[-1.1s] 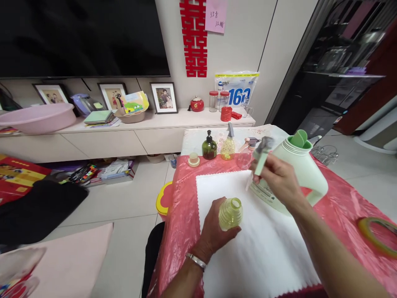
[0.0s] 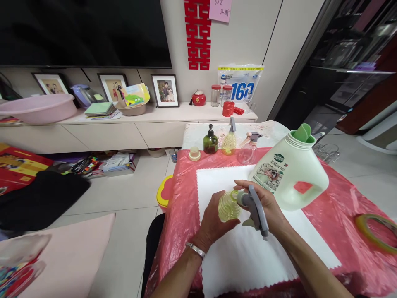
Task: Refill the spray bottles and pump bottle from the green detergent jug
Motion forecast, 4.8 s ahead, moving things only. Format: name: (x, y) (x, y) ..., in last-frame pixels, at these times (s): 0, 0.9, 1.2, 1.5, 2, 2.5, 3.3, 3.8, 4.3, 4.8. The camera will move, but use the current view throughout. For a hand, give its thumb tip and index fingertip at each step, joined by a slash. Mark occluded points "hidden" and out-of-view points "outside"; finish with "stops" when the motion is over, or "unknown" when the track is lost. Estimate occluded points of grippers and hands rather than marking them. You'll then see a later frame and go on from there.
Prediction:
grey spray head with green trigger: (254, 208) (248, 196) (239, 190) (240, 192) (237, 192) (242, 192) (237, 191) (232, 190) (234, 185) (238, 186)
right hand: (239, 198)/(235, 183) (254, 208)/(249, 189) (251, 194)/(241, 185) (245, 195)/(242, 190) (241, 202)/(239, 201) (242, 199)/(235, 193) (237, 200)/(231, 188) (235, 201)/(233, 187) (238, 203)/(233, 186) (239, 200)/(233, 184)

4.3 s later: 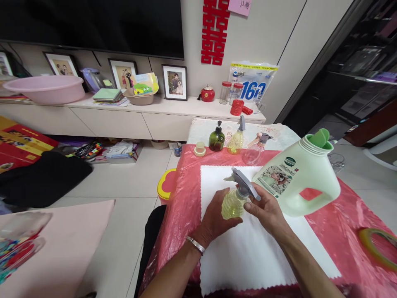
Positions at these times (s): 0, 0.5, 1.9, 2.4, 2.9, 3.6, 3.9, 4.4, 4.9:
yellow ribbed spray bottle: (233, 205) (233, 205) (233, 205) (234, 206) (232, 205) (231, 208) (231, 207) (231, 207) (252, 201)
grey spray head with green trigger: (244, 185) (247, 186) (249, 191) (255, 196) (247, 193) (245, 193) (244, 192) (243, 189) (275, 173)
right hand: (244, 203)/(240, 185) (246, 200)/(240, 183) (248, 197)/(241, 182) (254, 196)/(244, 190) (244, 204)/(238, 180) (243, 203)/(243, 172) (245, 201)/(245, 169) (242, 199)/(243, 172) (269, 184)/(275, 158)

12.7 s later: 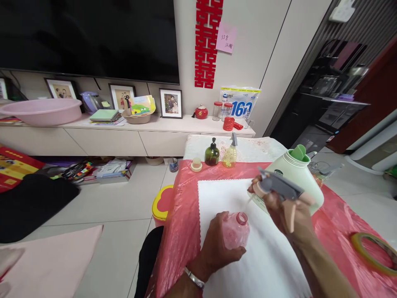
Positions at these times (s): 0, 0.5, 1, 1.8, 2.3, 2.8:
clear pink spray bottle: (235, 231) (237, 232) (237, 232) (230, 224) (231, 225) (229, 221)
grey spray head with pink trigger: (280, 189) (214, 186) (210, 191) stops
green detergent jug: (293, 178) (293, 178) (293, 178) (288, 187) (321, 195) (333, 243)
left hand: (240, 251)/(229, 215) (240, 254)/(231, 215) (239, 254)/(229, 213) (240, 241)/(222, 207) (241, 243)/(223, 207) (236, 236)/(220, 207)
right hand: (268, 186)/(264, 171) (217, 183)/(220, 181) (254, 184)/(252, 176) (300, 191)/(301, 198) (344, 207)/(360, 212) (372, 241)/(364, 228)

